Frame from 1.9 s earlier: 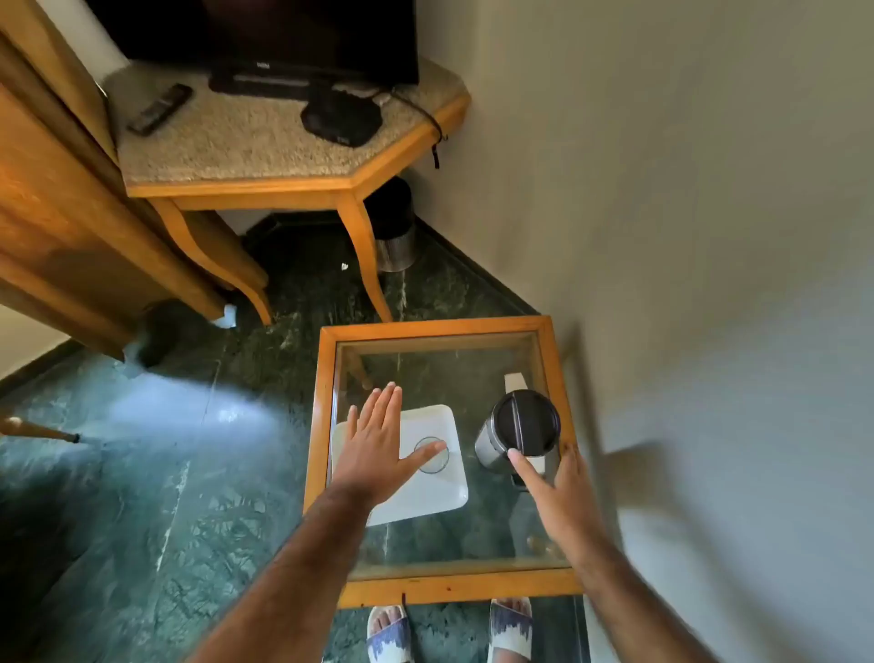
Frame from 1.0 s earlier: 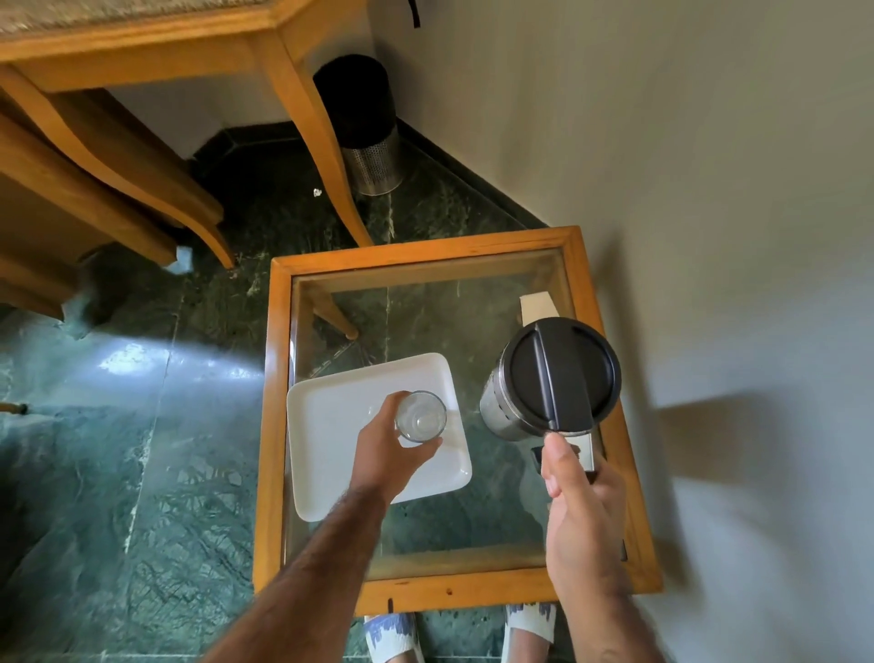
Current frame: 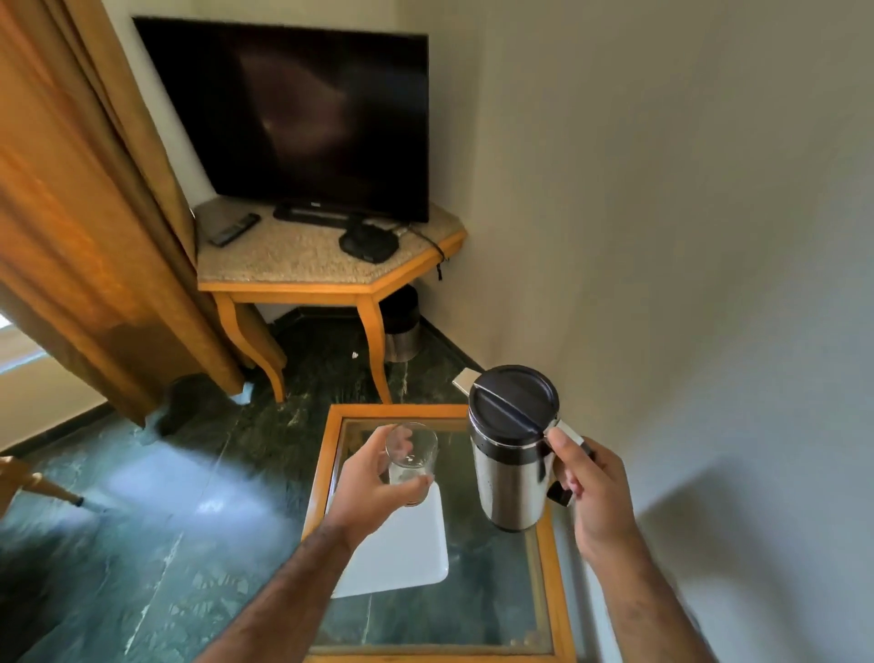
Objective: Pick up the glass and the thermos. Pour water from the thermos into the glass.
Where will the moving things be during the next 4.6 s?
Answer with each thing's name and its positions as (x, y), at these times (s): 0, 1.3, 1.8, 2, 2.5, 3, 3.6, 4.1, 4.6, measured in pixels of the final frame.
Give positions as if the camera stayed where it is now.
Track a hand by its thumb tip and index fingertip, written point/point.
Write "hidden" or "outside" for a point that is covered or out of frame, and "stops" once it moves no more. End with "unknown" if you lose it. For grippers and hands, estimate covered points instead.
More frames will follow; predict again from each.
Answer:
clear drinking glass: (410, 459) (358, 371) (365, 351) (363, 342) (363, 323) (367, 326) (370, 317) stops
steel thermos with black lid: (513, 444) (542, 341) (546, 278) (541, 262) (546, 228) (560, 203) (573, 145) (575, 139) (566, 129)
left hand: (434, 481)/(413, 434) (419, 384)/(379, 310) (428, 365)/(386, 285) (427, 352)/(379, 265) (424, 333)/(379, 261) (425, 334)/(383, 261) (427, 328)/(389, 255) stops
right hand: (552, 438)/(585, 485) (550, 187)/(600, 270) (522, 117)/(638, 186) (510, 92)/(636, 155) (478, 63)/(602, 116) (478, 30)/(607, 80) outside outside outside

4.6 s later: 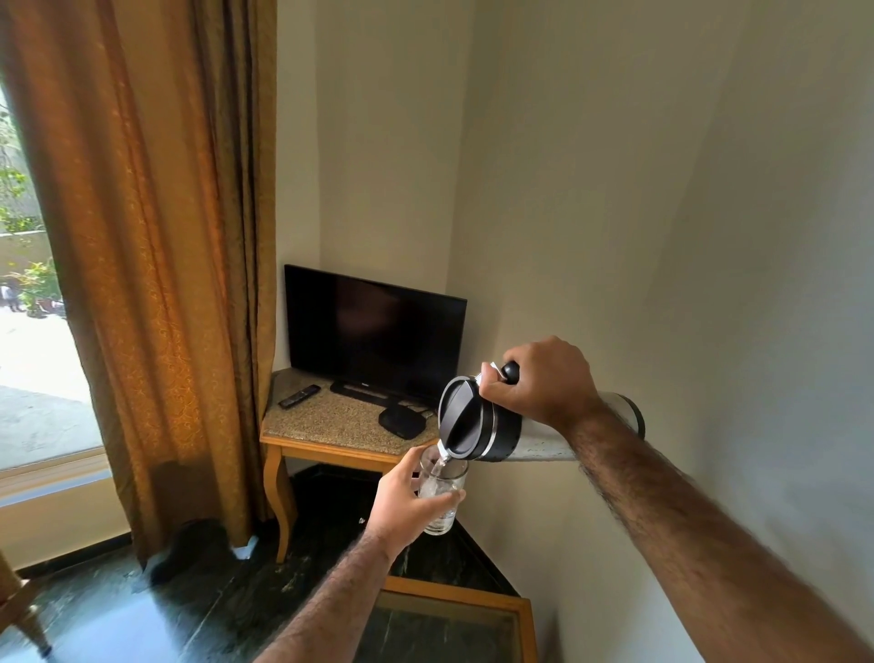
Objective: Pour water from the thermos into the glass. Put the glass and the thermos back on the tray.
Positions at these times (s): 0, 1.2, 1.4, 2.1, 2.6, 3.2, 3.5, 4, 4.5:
clear drinking glass: (441, 489) (441, 494) (441, 492) (444, 487) (444, 486) (436, 487) (430, 497) (413, 546) (404, 631)
steel thermos with black lid: (534, 425) (534, 427) (534, 425) (532, 420) (526, 428) (513, 458) (498, 495) (478, 540) (467, 602)
left hand: (464, 500)/(447, 458) (463, 504)/(444, 462) (465, 502)/(443, 460) (467, 495)/(444, 452) (468, 494)/(449, 452) (457, 499)/(439, 464) (450, 510)/(431, 475) (433, 565)/(413, 530) (419, 656)/(406, 621)
right hand: (487, 367)/(530, 388) (489, 368)/(526, 391) (492, 366)/(529, 389) (488, 367)/(526, 386) (496, 367)/(537, 388) (527, 385)/(550, 425) (523, 428)/(531, 469) (499, 526)/(509, 546) (492, 609)/(499, 632)

